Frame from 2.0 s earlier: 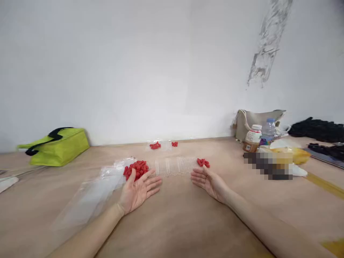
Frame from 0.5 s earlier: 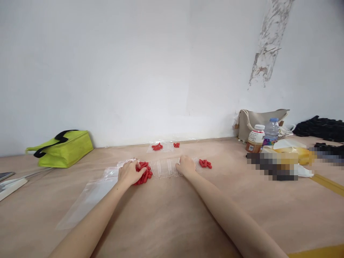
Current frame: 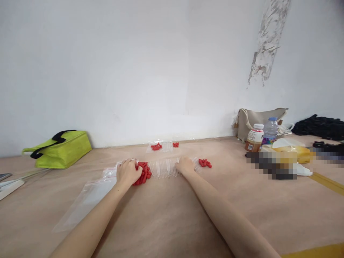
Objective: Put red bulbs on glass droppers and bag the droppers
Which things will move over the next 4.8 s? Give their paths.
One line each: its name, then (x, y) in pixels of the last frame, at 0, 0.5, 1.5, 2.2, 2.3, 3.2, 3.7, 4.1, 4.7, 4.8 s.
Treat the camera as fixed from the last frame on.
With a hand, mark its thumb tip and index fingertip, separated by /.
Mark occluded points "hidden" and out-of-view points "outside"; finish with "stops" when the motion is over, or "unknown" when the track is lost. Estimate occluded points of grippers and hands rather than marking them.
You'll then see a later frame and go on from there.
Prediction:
red rubber bulb: hidden (167, 184) (172, 179) (174, 184) (174, 186) (172, 186) (193, 154) stops
clear glass dropper tube: hidden (178, 170) (180, 181) (180, 185) (181, 186) (177, 187) (199, 159) (197, 163) hidden hidden
left hand: (139, 166)/(137, 168) (165, 185)/(167, 185) (172, 181)/(176, 179) (174, 186)/(176, 188) (175, 187)/(177, 190) (171, 188)/(176, 188) (170, 189)/(168, 193) (170, 189)/(168, 192) (151, 169)/(149, 173) (142, 165)/(141, 166)
right hand: (179, 164)/(180, 162) (180, 163)/(180, 161) (187, 184)/(186, 186) (185, 185)/(182, 188) (186, 185)/(183, 188) (182, 189)/(181, 192) (200, 160)/(200, 163) (198, 162)/(199, 162) (185, 166)/(187, 166) (185, 166)/(186, 165)

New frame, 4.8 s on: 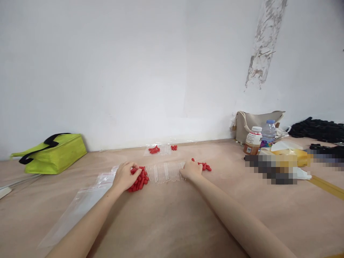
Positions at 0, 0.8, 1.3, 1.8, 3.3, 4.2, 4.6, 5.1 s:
red rubber bulb: hidden (130, 171) (131, 169) (172, 196) (173, 195) (182, 164) (197, 160) (196, 160)
clear glass dropper tube: hidden (185, 163) (187, 176) (186, 184) (182, 194) (188, 171) (201, 165) (199, 166)
left hand: (140, 169)/(138, 170) (136, 169)/(134, 171) (135, 167)/(134, 167) (172, 198)/(176, 193) (177, 196)/(177, 200) (168, 191)/(169, 178) (168, 193)/(172, 189) (168, 194)/(171, 193)
right hand: (184, 170)/(185, 169) (187, 164)/(188, 168) (192, 181)/(189, 178) (192, 186)/(189, 187) (186, 193)/(187, 198) (192, 172)/(192, 178) (201, 164)/(201, 167) (196, 164)/(199, 167)

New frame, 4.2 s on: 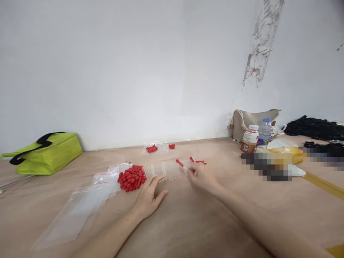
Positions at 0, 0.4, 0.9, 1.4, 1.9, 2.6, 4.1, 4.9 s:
red rubber bulb: (180, 163) (194, 158) (193, 159) stops
clear glass dropper tube: (186, 169) (198, 163) (196, 165) hidden hidden (196, 167) stops
red rubber bulb: hidden hidden hidden hidden hidden hidden (163, 187) (165, 196)
clear glass dropper tube: hidden hidden hidden hidden (184, 159) (179, 185) (173, 187) (173, 194)
left hand: (165, 190)/(166, 177) (165, 192)/(169, 187) (166, 193)/(168, 191) (166, 192)/(168, 193) (152, 175)/(150, 178) (138, 171)/(137, 175) (165, 188)/(167, 190) (169, 196)/(170, 198)
right hand: (190, 171)/(189, 177) (198, 162)/(198, 165) (193, 162)/(196, 165) (187, 169)/(188, 170) (187, 165)/(188, 167) (188, 185)/(188, 187) (181, 189)/(175, 189) (179, 192)/(178, 198)

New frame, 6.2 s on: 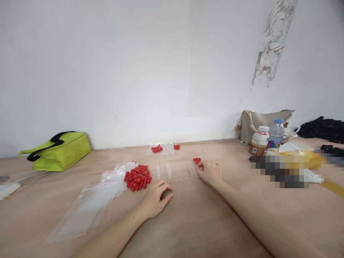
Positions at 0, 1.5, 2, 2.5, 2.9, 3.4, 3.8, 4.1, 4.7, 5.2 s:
red rubber bulb: hidden hidden (166, 180) (168, 183) (168, 184) (169, 186) (169, 187) (170, 191) stops
clear glass dropper tube: hidden (187, 171) (181, 177) (179, 182) (178, 183) (179, 185) (180, 186) (180, 189) stops
left hand: (171, 194)/(173, 193) (152, 170)/(151, 172) (169, 182)/(166, 183) (172, 186)/(172, 182) (172, 186)/(173, 186) (172, 187)/(175, 186) (173, 188)/(176, 189) (174, 193)/(177, 193) stops
right hand: (199, 167)/(199, 169) (195, 178)/(189, 174) (189, 180)/(185, 181) (188, 182)/(184, 185) (186, 184)/(183, 185) (186, 185)/(183, 187) (186, 186)/(183, 188) (186, 187)/(185, 192) (186, 188)/(186, 193) (185, 189)/(187, 195)

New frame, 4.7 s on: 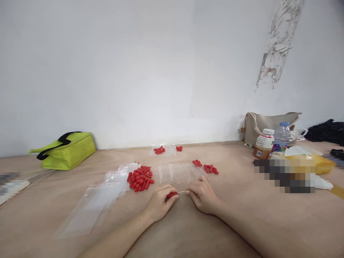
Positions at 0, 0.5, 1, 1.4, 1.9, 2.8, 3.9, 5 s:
red rubber bulb: (173, 194) (173, 194) (172, 191) (172, 192) (203, 159) stops
clear glass dropper tube: (182, 192) (182, 193) (182, 191) (182, 192) (207, 165) hidden hidden (207, 171)
left hand: (177, 195)/(179, 196) (178, 195)/(179, 197) (177, 193)/(179, 190) (177, 193)/(178, 191) (175, 193)/(176, 192) (174, 193)/(175, 195) (154, 180)/(152, 177) (161, 175)/(163, 174)
right hand: (189, 190)/(188, 195) (187, 191)/(189, 197) (187, 189)/(188, 195) (187, 192)/(187, 195) (207, 164)/(208, 164) (195, 171)/(197, 173) unknown

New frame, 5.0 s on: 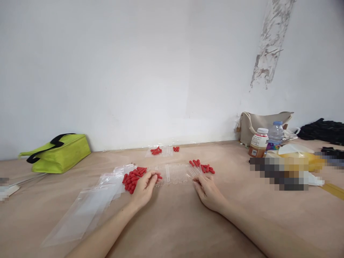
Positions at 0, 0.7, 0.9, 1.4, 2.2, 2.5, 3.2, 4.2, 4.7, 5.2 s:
red rubber bulb: (158, 176) (168, 188) (167, 188) (165, 193) (164, 195) (164, 189) (203, 166) hidden hidden hidden
clear glass dropper tube: (190, 177) (177, 188) (176, 189) (175, 190) (173, 194) (174, 192) hidden hidden hidden hidden
left hand: (157, 176)/(159, 175) (169, 189)/(172, 190) (169, 190)/(172, 191) (169, 192)/(171, 195) (169, 196)/(171, 198) (166, 191)/(168, 185) (166, 195)/(169, 192) (167, 194)/(169, 194) (149, 178)/(147, 177) (141, 180)/(136, 184)
right hand: (196, 183)/(194, 185) (185, 190)/(184, 194) (185, 191)/(183, 195) (181, 189)/(180, 192) (177, 192)/(181, 200) (179, 191)/(179, 194) (201, 168)/(202, 168) (197, 166)/(200, 172) stops

